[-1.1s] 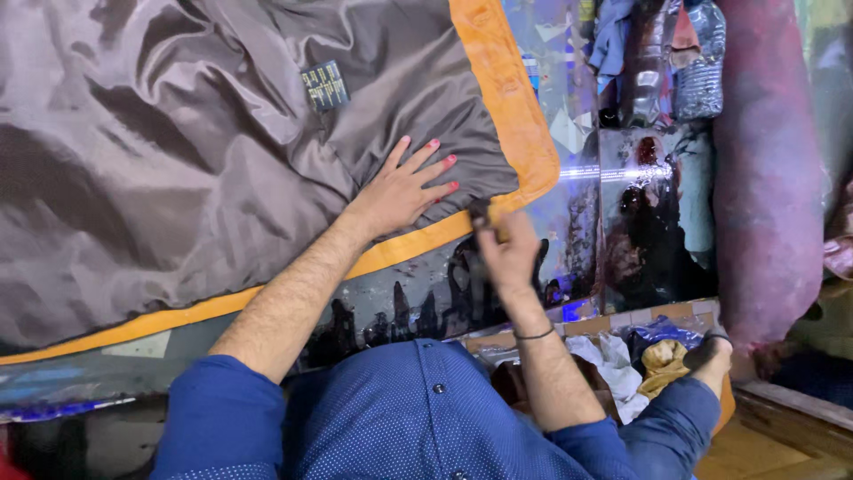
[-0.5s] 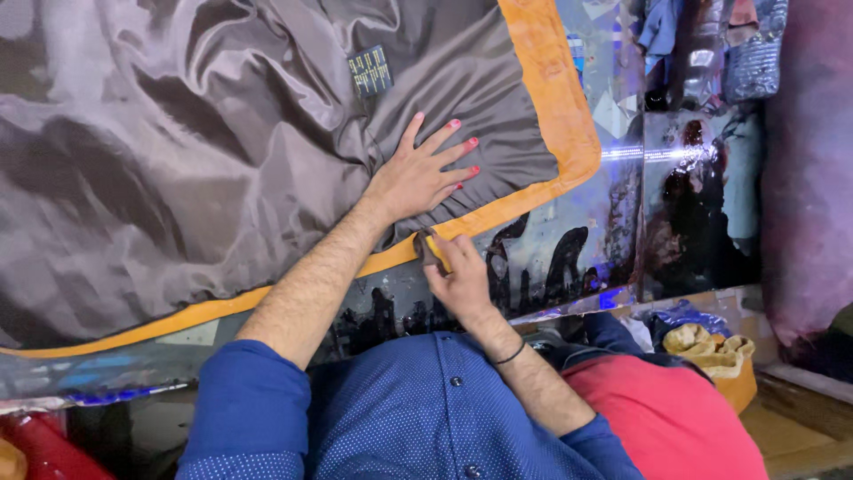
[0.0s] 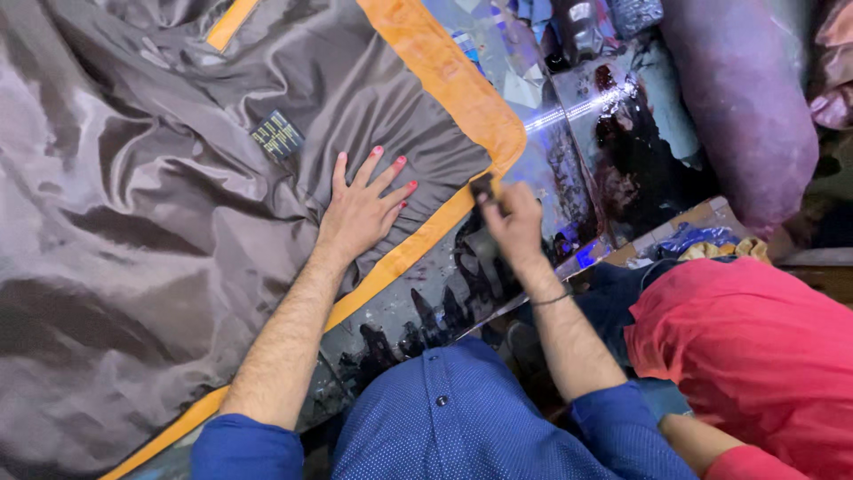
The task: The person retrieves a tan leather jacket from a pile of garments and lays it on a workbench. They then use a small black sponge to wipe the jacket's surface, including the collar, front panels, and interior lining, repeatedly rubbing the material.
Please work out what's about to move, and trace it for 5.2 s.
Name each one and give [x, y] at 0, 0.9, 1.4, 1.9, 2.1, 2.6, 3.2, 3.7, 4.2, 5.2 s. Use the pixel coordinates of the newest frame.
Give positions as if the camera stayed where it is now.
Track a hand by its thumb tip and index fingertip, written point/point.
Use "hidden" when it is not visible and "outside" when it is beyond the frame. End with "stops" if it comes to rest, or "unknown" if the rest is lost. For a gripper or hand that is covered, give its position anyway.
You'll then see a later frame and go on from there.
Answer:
tan leather jacket with grey lining: [193, 187] [202, 163] [224, 150] [199, 167] [184, 166] [174, 162] [178, 166] [196, 190] [198, 202] [179, 221]
small black sponge with yellow back: [484, 191] [547, 203] [556, 176] [653, 170] [640, 177] [540, 113] [539, 129] [519, 148] [458, 214] [412, 255]
left hand: [400, 210]/[412, 188] [413, 289]/[414, 261] [395, 291]/[399, 262] [366, 258]/[369, 229] [354, 240]/[355, 226] [345, 241]/[347, 227] [351, 243]/[352, 230] [371, 245]/[372, 227] [390, 257]/[393, 235] [369, 279]/[365, 219]
right hand: [479, 204]/[486, 198] [535, 201]/[546, 190] [547, 179]/[560, 166] [638, 173]/[652, 166] [625, 174]/[638, 169] [541, 108]/[552, 98] [534, 133]/[546, 120] [523, 151]/[534, 139] [478, 200]/[484, 183] [409, 280]/[405, 255]

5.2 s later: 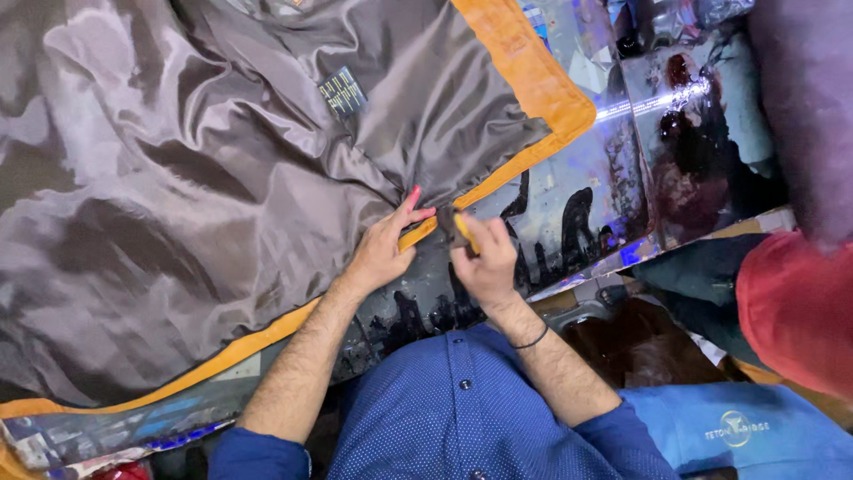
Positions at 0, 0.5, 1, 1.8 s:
tan leather jacket with grey lining: [240, 167] [248, 126] [338, 104] [447, 29]
small black sponge with yellow back: [456, 228] [599, 141] [716, 157] [666, 195]
left hand: [409, 248]/[413, 187] [405, 242]/[417, 196] [443, 243]/[457, 206] [462, 141]/[459, 107]
right hand: [449, 253]/[450, 226] [592, 144]/[609, 135] [702, 159]/[719, 148] [686, 211]/[686, 188]

